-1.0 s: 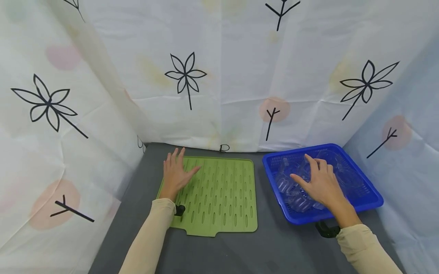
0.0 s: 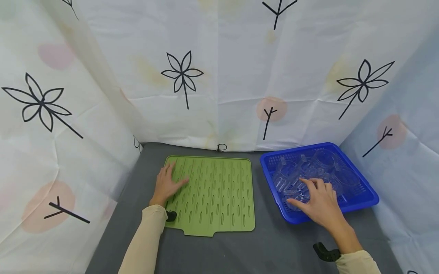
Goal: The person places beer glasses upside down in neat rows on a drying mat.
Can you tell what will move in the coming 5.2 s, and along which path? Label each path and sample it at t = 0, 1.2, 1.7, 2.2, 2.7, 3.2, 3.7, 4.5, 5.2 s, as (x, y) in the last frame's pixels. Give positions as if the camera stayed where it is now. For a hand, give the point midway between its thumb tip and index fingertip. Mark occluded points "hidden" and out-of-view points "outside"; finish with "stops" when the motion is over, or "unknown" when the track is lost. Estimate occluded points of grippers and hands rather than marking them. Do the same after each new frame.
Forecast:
clear glass beer mug: (298, 197) (298, 197) (299, 196) (299, 193) (295, 188) (289, 178) (277, 163) (254, 150) (224, 148)
right hand: (294, 191) (300, 188) (303, 188) (300, 185) (297, 178) (297, 171) (290, 160) (267, 146) (235, 145)

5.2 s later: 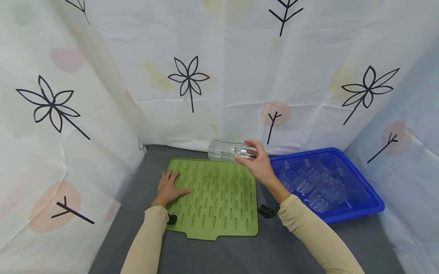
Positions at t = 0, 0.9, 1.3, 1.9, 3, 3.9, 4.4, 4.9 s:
clear glass beer mug: (229, 151) (205, 164) (198, 166) (196, 166) (191, 169) (186, 166) (185, 165) (182, 165)
right hand: (239, 149) (212, 162) (204, 164) (202, 164) (199, 167) (206, 169) unknown

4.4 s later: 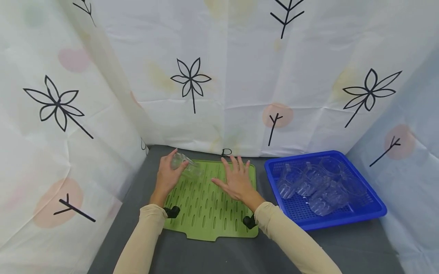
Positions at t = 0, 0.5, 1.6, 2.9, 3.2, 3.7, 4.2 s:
left hand: (181, 156) (182, 158) (183, 155) (180, 154) (180, 160) (179, 171) (180, 181)

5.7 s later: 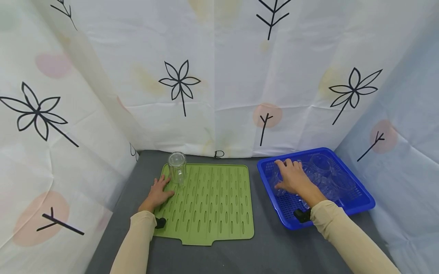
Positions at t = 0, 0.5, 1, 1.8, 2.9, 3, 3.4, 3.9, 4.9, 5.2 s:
clear glass beer mug: (280, 183) (280, 179) (280, 173) (278, 165) (259, 155) (257, 154) (247, 149) (235, 152) (217, 160) (214, 161)
right hand: (275, 175) (276, 171) (278, 167) (278, 157) (271, 147) (269, 147) (261, 146) (248, 149) (226, 157) (223, 158)

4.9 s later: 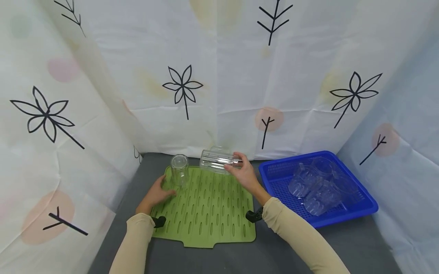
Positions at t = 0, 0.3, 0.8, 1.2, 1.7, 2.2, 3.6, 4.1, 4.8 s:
clear glass beer mug: (219, 162) (215, 163) (212, 164) (209, 164) (206, 162) (204, 162) (203, 164) (207, 169) (209, 173)
left hand: (168, 183) (164, 176) (171, 158) (186, 153) (197, 154) (199, 157) (204, 161) (211, 165) (217, 171)
right hand: (228, 159) (225, 161) (222, 162) (219, 161) (217, 161) (215, 161) unknown

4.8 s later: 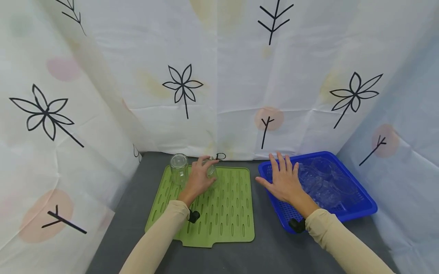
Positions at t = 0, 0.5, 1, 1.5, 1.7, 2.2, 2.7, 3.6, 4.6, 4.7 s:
left hand: (216, 170) (215, 169) (217, 166) (212, 161) (204, 161) (180, 163) (171, 177) (173, 191) (174, 195) (174, 195)

